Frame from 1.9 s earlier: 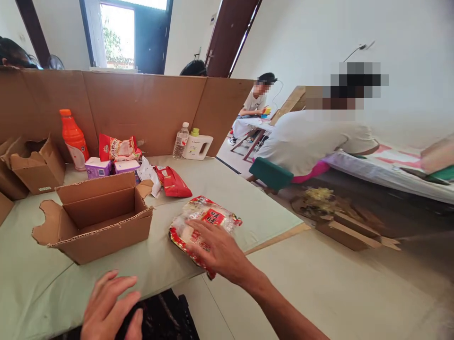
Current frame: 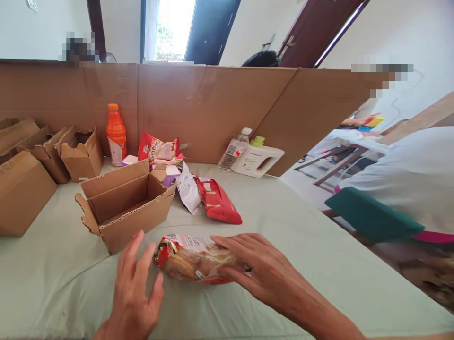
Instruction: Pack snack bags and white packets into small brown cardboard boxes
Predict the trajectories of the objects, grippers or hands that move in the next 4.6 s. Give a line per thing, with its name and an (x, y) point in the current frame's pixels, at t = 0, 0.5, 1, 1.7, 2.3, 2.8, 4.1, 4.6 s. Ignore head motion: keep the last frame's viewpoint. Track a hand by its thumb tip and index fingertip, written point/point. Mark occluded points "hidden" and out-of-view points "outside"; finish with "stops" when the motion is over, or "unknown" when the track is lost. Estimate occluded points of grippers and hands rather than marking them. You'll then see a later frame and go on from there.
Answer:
small brown cardboard box: (129, 206) (128, 214) (125, 237) (143, 228) (142, 227) (141, 229) (144, 226) (144, 226)
clear and red cracker bag: (199, 259) (186, 218) (172, 170) (137, 227) (130, 228) hidden (146, 216) (146, 216)
left hand: (151, 271)/(156, 246) (99, 237)/(113, 237) (85, 262)/(100, 264) (91, 260)/(103, 263) (93, 258)/(104, 261) (93, 258)/(104, 261) (111, 237)/(96, 207) (110, 232)/(117, 223)

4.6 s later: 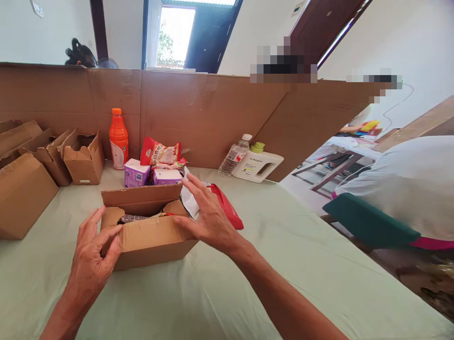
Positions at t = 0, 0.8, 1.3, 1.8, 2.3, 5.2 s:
small brown cardboard box: (148, 231) (144, 227) (144, 232) (150, 247) outside (306, 199)
small brown cardboard box: (84, 158) (84, 158) (84, 158) (84, 158) hidden (97, 235)
left hand: (114, 237)/(121, 228) (111, 237)/(124, 224) (108, 234)/(121, 223) (104, 240)/(120, 227) unknown
right hand: (173, 215)/(174, 181) (171, 234)/(161, 215) (166, 258)/(146, 215) (171, 273)/(146, 229) outside/(273, 283) unknown

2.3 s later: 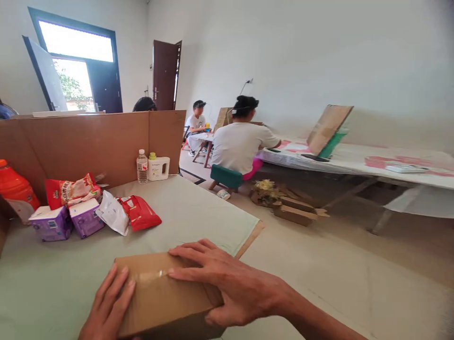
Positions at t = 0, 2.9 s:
small brown cardboard box: (167, 295) (132, 212)

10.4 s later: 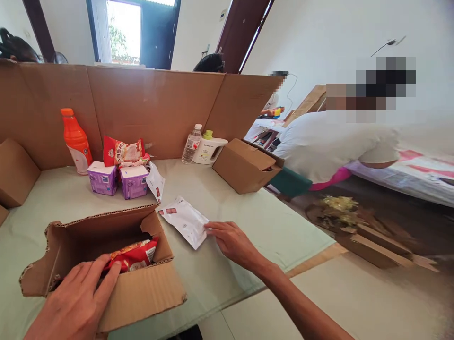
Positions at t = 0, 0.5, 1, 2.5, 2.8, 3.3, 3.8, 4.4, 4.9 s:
small brown cardboard box: hidden (112, 274) (119, 271) (119, 267) (121, 266) (118, 263) (121, 258) stops
white packet with maroon print: (186, 222) (186, 213) hidden (110, 253) (110, 253) hidden hidden hidden hidden
white packet with maroon print: (155, 181) (155, 181) (155, 181) hidden (200, 191) (95, 241) (105, 243) (89, 253) (88, 256)
right hand: (215, 232)/(202, 231) (191, 224)/(184, 224) unknown

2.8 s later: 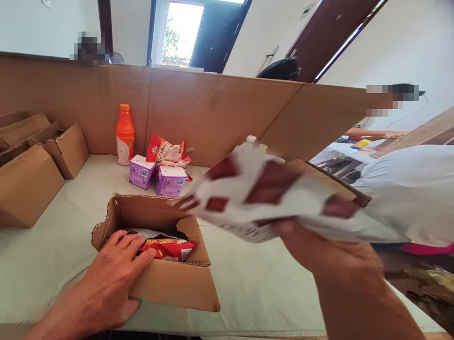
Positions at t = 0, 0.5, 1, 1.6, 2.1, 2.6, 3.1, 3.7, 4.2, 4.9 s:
small brown cardboard box: (156, 247) (154, 243) (157, 240) (159, 244) (158, 243) (154, 241) (156, 237) (159, 239) (158, 237) (160, 241)
white packet with maroon print: (273, 196) (137, 219) (145, 222) (136, 226) (132, 229) (154, 233) stops
left hand: (127, 292)/(156, 259) (132, 290)/(151, 260) (131, 288)/(151, 261) (131, 288)/(151, 260) (132, 288)/(152, 260) (129, 286)/(153, 253) (129, 283)/(153, 251) (130, 282)/(154, 253) (130, 275)/(153, 249) (131, 274)/(153, 251)
right hand: (264, 219)/(256, 200) (154, 222)/(149, 226) (173, 223)/(170, 228) (150, 223)/(135, 218) (151, 227)/(143, 226) (176, 217)/(168, 219) (178, 229)/(178, 231) (184, 226)/(187, 230) (196, 223)/(187, 230) (186, 226)/(202, 238)

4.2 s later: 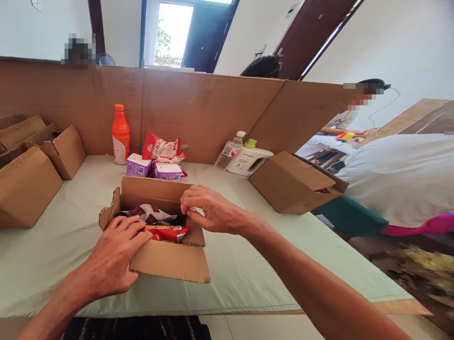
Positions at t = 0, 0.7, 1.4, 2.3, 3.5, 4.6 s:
small brown cardboard box: (156, 229) (157, 232) (163, 236) stops
left hand: (131, 264)/(151, 239) (132, 264)/(152, 241) (141, 240)/(151, 224) (133, 238)/(143, 225) (113, 263)/(133, 229) (115, 249)/(129, 224)
right hand: (190, 213)/(183, 221) (180, 216)/(195, 226) (183, 228)/(170, 220) (197, 203)/(185, 203) (188, 212)/(181, 206) (190, 226)/(182, 223)

